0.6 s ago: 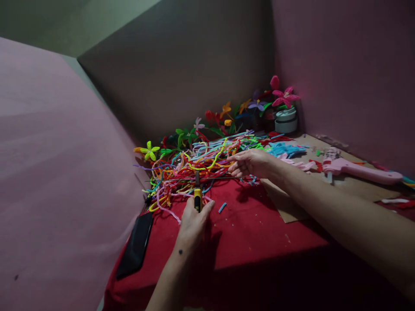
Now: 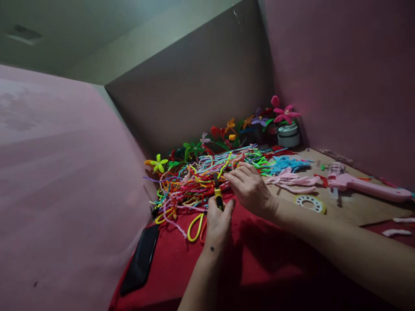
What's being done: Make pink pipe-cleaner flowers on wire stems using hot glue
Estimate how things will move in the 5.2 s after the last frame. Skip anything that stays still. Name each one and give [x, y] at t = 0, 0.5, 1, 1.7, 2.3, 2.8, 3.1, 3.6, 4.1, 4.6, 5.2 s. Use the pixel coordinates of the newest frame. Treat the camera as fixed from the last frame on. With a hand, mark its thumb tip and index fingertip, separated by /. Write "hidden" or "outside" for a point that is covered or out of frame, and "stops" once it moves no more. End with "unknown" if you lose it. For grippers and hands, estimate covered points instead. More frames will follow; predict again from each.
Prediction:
right hand: [230, 184]/[222, 178] [231, 183]/[227, 184] [234, 185]/[226, 184] [233, 186]/[229, 185] [233, 186]/[228, 185] [228, 195]/[229, 200] [227, 184]/[227, 184] stops

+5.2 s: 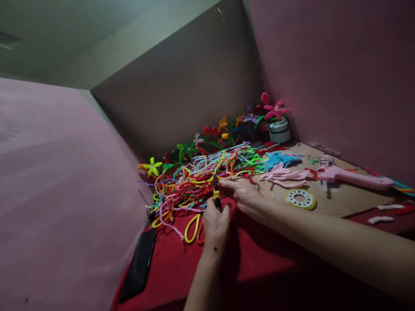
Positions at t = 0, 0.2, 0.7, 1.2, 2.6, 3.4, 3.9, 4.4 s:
right hand: [219, 183]/[222, 183] [219, 183]/[221, 183] [218, 189]/[219, 186] [221, 194]/[215, 194] [226, 180]/[222, 180] [226, 179]/[224, 178] [221, 179]/[222, 178] [232, 176]/[231, 174]

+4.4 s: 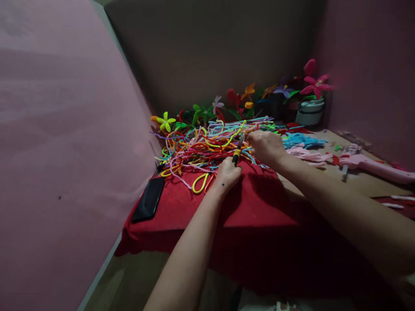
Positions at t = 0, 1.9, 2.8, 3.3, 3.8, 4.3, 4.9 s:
yellow and black pliers: [237, 154] [175, 180] [179, 181] stops
thin dark stem wire: hidden hidden hidden [210, 176] [227, 181] [230, 175] [233, 168]
red pipe cleaner: hidden hidden hidden hidden [239, 203] [240, 203] [216, 147]
left hand: [242, 168]/[239, 166] [192, 173]/[191, 171] unknown
right hand: [251, 142]/[249, 141] [200, 153]/[197, 150] [237, 168]/[235, 169] [230, 151]/[231, 155] [256, 178]/[245, 177] [258, 176]/[245, 171] [258, 173]/[246, 171]

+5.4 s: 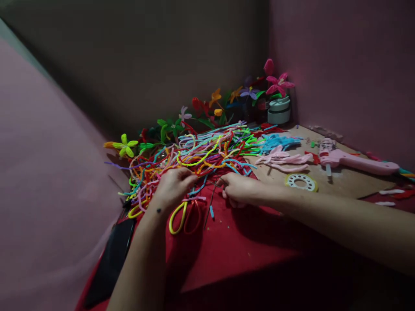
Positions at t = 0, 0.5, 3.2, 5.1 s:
thin dark stem wire: [224, 182] [243, 206] [209, 222] [211, 229]
left hand: [195, 175]/[194, 180] [212, 212]/[211, 214] [134, 203]/[135, 207] [100, 186]/[107, 191]
right hand: [226, 190]/[216, 188] [233, 201]/[227, 194] [220, 204]/[210, 207] [217, 206]/[210, 211]

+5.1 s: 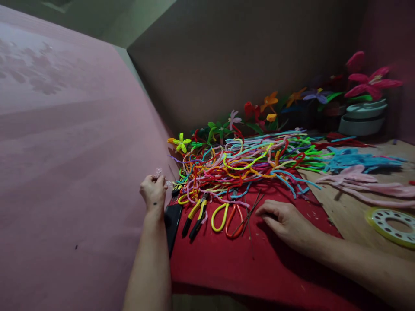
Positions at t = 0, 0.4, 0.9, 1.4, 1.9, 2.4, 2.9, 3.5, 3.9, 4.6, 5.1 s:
bunch of pale pink flower stamens: [162, 178] [267, 188] [273, 182] [269, 187] [278, 180] [274, 184] [278, 180] [273, 187] [282, 180] [293, 168] [285, 177]
single pale pink stamen: hidden hidden hidden hidden [267, 208] [284, 221] stops
single pale pink stamen: hidden hidden hidden hidden [277, 209] [309, 228] stops
left hand: [167, 173]/[170, 177] [269, 187]/[266, 189] [264, 171]/[261, 170] [261, 176]/[257, 179] [269, 190]/[266, 196] [266, 180]/[264, 182] [276, 201]/[273, 207] [264, 178]/[262, 181] [272, 185]/[269, 193] [288, 209]/[280, 217] [291, 194]/[287, 202]
right hand: [265, 217]/[256, 219] [268, 189]/[258, 186] [274, 186]/[272, 189] [268, 189]/[271, 198] [273, 179]/[277, 189] [271, 185]/[277, 195] [275, 185]/[279, 190] [272, 191]/[275, 197] [277, 179]/[277, 179] [289, 164]/[289, 165] [281, 173]/[283, 174]

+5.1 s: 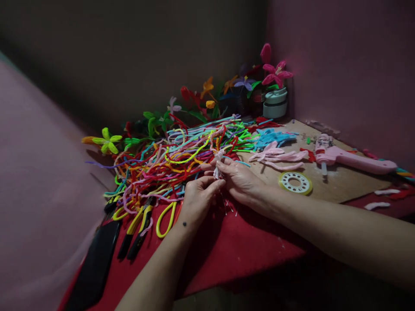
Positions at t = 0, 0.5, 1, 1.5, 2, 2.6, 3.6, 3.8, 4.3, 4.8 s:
bunch of pale pink flower stamens: [218, 165] [219, 167] [228, 154] [226, 156] [223, 160] [219, 168] [224, 164] [224, 165] [222, 167] [230, 154]
single pale pink stamen: hidden hidden [224, 183] [220, 195] hidden hidden hidden hidden hidden hidden
left hand: [224, 181]/[223, 189] [223, 185]/[216, 195] [227, 195]/[220, 205] [228, 206]/[218, 215] [224, 190]/[218, 200] [221, 181]/[219, 191] [225, 185]/[219, 192] [222, 181]/[218, 190] [222, 182]/[220, 192] [222, 192]/[217, 202]
right hand: [215, 162]/[216, 163] [216, 164]/[218, 164] [226, 150]/[226, 149] [224, 151]/[223, 152] [221, 157]/[220, 156] [216, 165]/[216, 164] [221, 158]/[223, 157] [220, 161]/[221, 161] [219, 162]/[220, 162] [227, 148]/[228, 147]

